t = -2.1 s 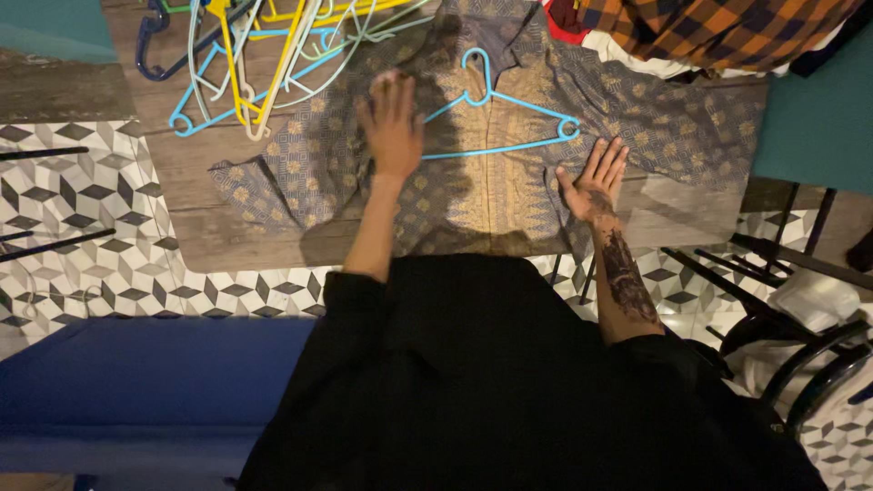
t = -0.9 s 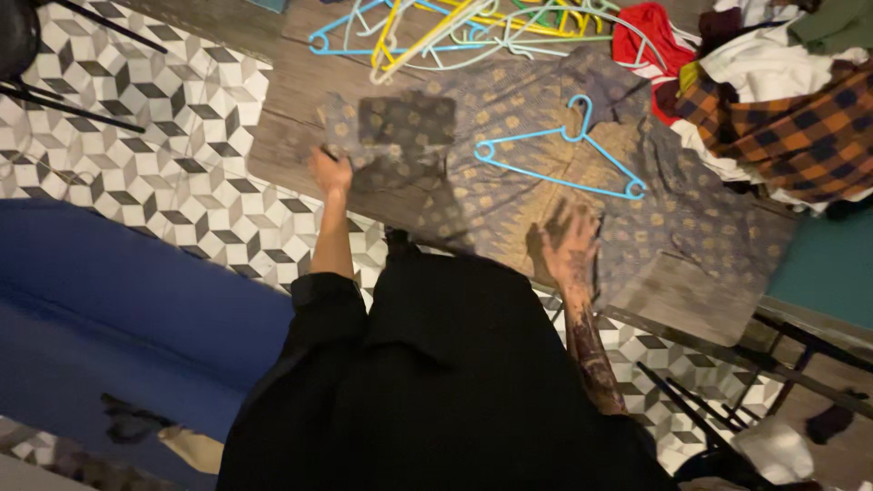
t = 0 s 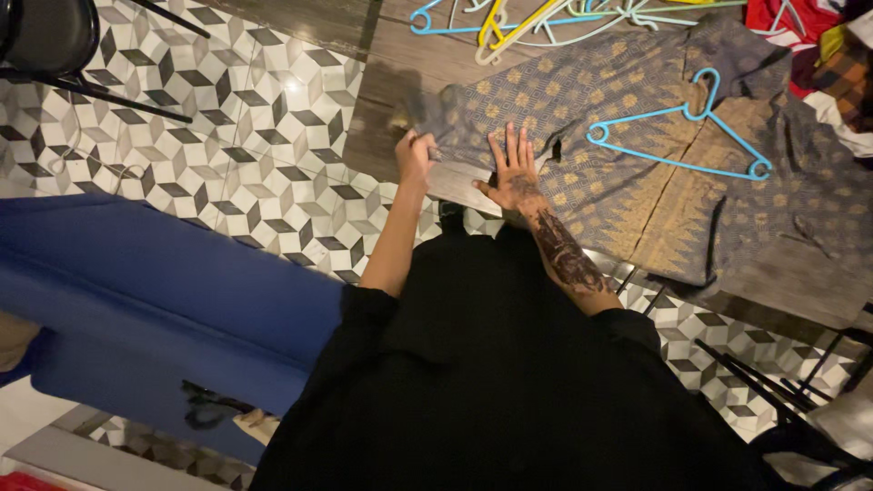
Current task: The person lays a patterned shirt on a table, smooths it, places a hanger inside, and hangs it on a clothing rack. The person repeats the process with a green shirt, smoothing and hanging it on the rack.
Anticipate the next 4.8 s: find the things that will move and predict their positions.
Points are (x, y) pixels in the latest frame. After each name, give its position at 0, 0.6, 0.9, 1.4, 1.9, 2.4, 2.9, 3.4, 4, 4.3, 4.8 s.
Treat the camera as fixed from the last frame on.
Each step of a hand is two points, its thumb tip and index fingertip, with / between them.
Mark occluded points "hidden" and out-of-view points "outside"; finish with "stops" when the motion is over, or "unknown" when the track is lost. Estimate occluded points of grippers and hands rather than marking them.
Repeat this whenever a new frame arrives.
grey and gold patterned shirt: (668, 177) (663, 175) (663, 178) (664, 177) (664, 188) (664, 188) (664, 188) (657, 162) (644, 171) (644, 179) (644, 179)
left hand: (425, 132)/(424, 136) (424, 119)/(434, 114) (383, 141)/(356, 144) (390, 149)/(359, 128) (450, 135)/(461, 105) (512, 160)/(524, 133) (580, 178)/(583, 140) (623, 202)/(618, 143) (635, 216)/(622, 132) (637, 216)/(622, 133) (638, 211)/(655, 124)
right hand: (472, 183)/(491, 132) (472, 185)/(488, 133) (475, 186)/(487, 137) (476, 178)/(494, 129) (562, 183)/(604, 160) (541, 197)/(602, 176) (671, 253)/(708, 250) (731, 288)/(757, 298) (766, 305)/(774, 306) (735, 270)/(787, 255) (786, 262)/(821, 254)

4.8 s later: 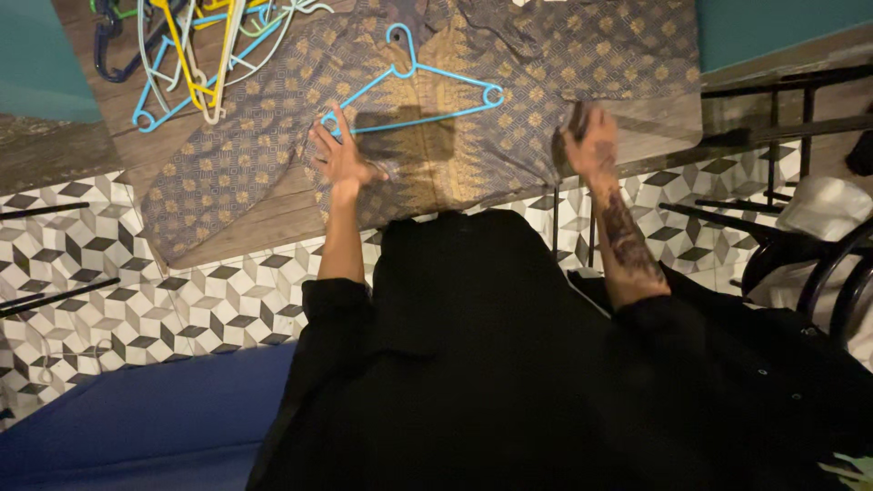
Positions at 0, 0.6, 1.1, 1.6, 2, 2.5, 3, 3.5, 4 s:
left hand: (389, 178)/(331, 108) (389, 182)/(337, 115) (388, 183)/(334, 117) (389, 187)/(335, 121) (389, 188)/(335, 122) (388, 192)/(331, 127) (377, 191)/(322, 127) (358, 79)/(324, 31) (312, 76)/(290, 48)
right hand: (560, 133)/(586, 106) (586, 108)/(631, 84) (512, 64)/(538, 26) (491, 86)/(515, 43) (482, 96)/(521, 56) (529, 176)/(557, 140) (430, 155)/(469, 99) (413, 155)/(459, 94) (406, 141)/(454, 86)

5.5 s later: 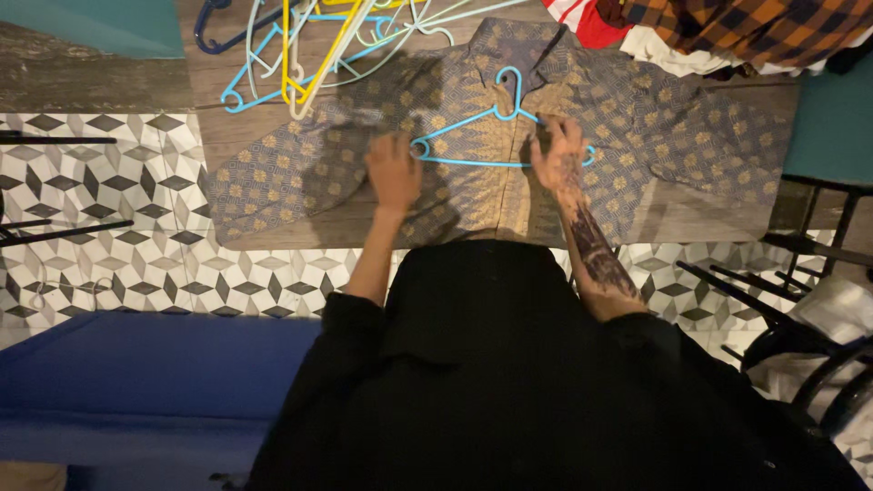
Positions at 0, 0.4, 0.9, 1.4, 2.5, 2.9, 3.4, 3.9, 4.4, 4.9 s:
grey and gold patterned shirt: (507, 169) (507, 169) (507, 169) (520, 163) (526, 169) (523, 166) (533, 167) (521, 159) stops
light blue plastic hanger: (505, 136) (512, 143) (528, 132) (642, 103) (544, 25) (543, 33) (540, 59) (550, 54) (559, 55) (562, 66)
left hand: (414, 153)/(401, 132) (446, 160)/(431, 133) (450, 157)/(424, 134) (520, 121)/(522, 91) (570, 155)/(585, 112) (561, 155)/(560, 116) (588, 147)/(583, 83) (519, 98)/(519, 91) (505, 80)/(494, 76) (466, 70)/(467, 67)
right hand: (533, 142)/(542, 117) (522, 139)/(532, 122) (540, 102)/(542, 92) (700, 89)/(702, 84) (597, 5)/(596, 1) (592, 16)/(592, 13) (578, 24)/(579, 10) (593, 22)/outside (611, 4)/outside (615, 9)/outside

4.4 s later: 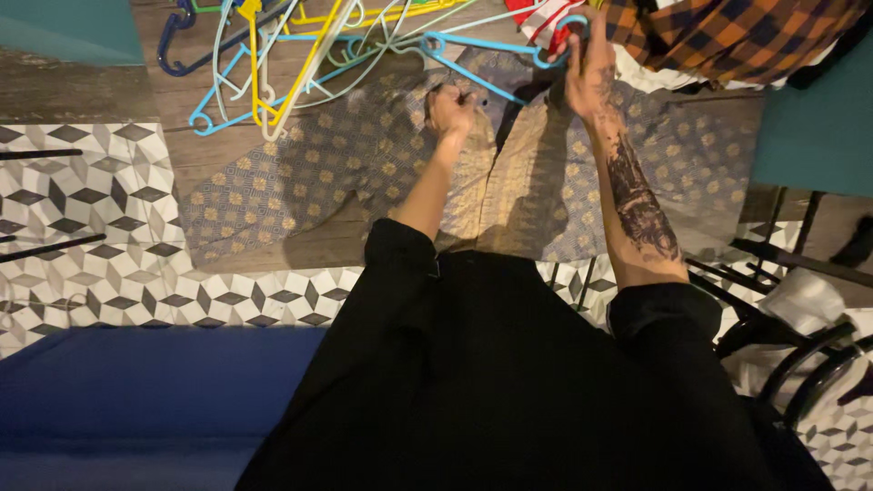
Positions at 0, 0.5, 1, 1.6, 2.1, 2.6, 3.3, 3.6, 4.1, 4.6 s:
grey and gold patterned shirt: (491, 175) (494, 176) (495, 179) (492, 178) (490, 176) (501, 167) (508, 165) (507, 167) (501, 175) (496, 173)
light blue plastic hanger: (525, 76) (528, 88) (539, 97) (502, 100) (504, 92) stops
left hand: (474, 97)/(462, 92) (433, 86)/(434, 82) (422, 79)/(426, 81) (440, 75)/(443, 76) (424, 109)/(420, 96) (489, 80)/(489, 61) (470, 137)/(459, 115) (471, 173)/(474, 132) (482, 155)/(495, 143) (476, 117)/(479, 106)
right hand: (574, 32)/(571, 15) (578, 38)/(574, 21) (598, 45)/(585, 29) (528, 45)/(518, 24) (536, 46)/(561, 10) (598, 149)/(639, 137) (586, 154)/(640, 143) (508, 165)/(540, 132) (517, 166)/(539, 142) (519, 86)/(526, 100)

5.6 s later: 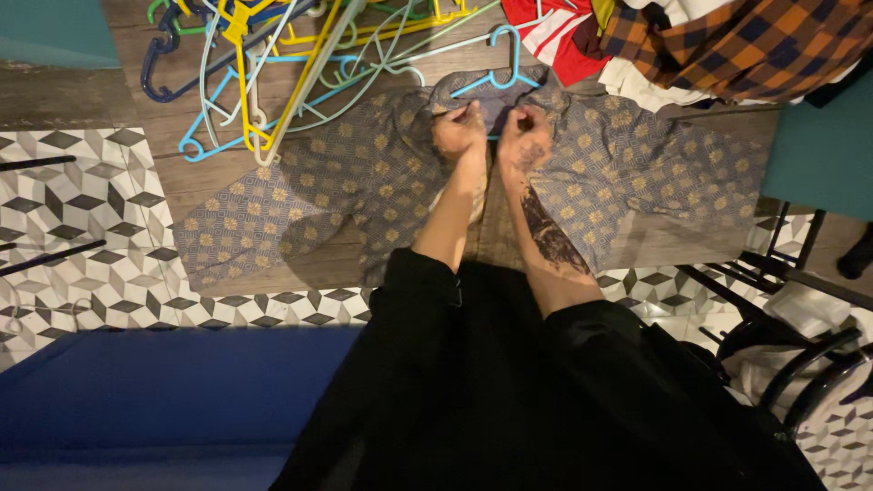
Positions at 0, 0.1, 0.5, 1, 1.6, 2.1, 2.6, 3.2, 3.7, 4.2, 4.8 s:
left hand: (477, 102)/(468, 108) (475, 101)/(466, 107) (476, 106)/(467, 112) (476, 113)/(470, 116) (487, 112)/(488, 110) (489, 112)/(490, 111) (492, 107)/(494, 109) (498, 115)/(489, 116) (491, 110)/(490, 114) stops
right hand: (517, 111)/(523, 109) (520, 114)/(527, 108) (515, 110)/(519, 105) (514, 114)/(522, 113) (500, 115)/(504, 112) (499, 118)/(504, 110) (500, 120)/(502, 112) (500, 120)/(501, 114) (496, 120)/(501, 116) (501, 120)/(501, 121) (503, 118)/(499, 118)

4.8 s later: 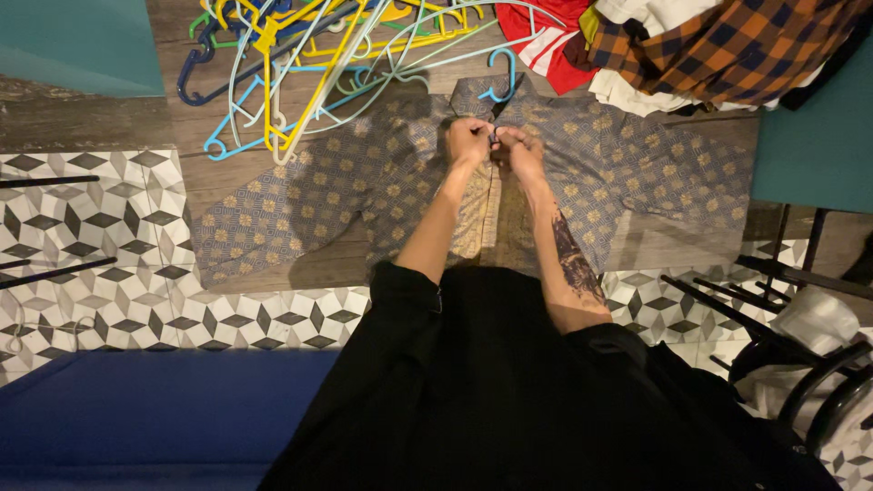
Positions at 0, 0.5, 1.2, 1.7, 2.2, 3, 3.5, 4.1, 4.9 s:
grey and gold patterned shirt: (496, 191) (486, 189) (480, 183) (478, 176) (495, 182) stops
left hand: (486, 126)/(486, 123) (450, 106)/(448, 96) (473, 109)/(479, 98) (461, 84)/(461, 55) (479, 162)/(458, 120) (493, 180)/(459, 147) (584, 206)/(577, 138) stops
right hand: (501, 131)/(497, 132) (542, 131)/(554, 118) (575, 133)/(602, 117) (578, 134)/(599, 116) (583, 138)/(624, 129) (626, 205)/(669, 195) (605, 166)/(625, 135) (689, 181)/(724, 156) (644, 180)/(680, 156)

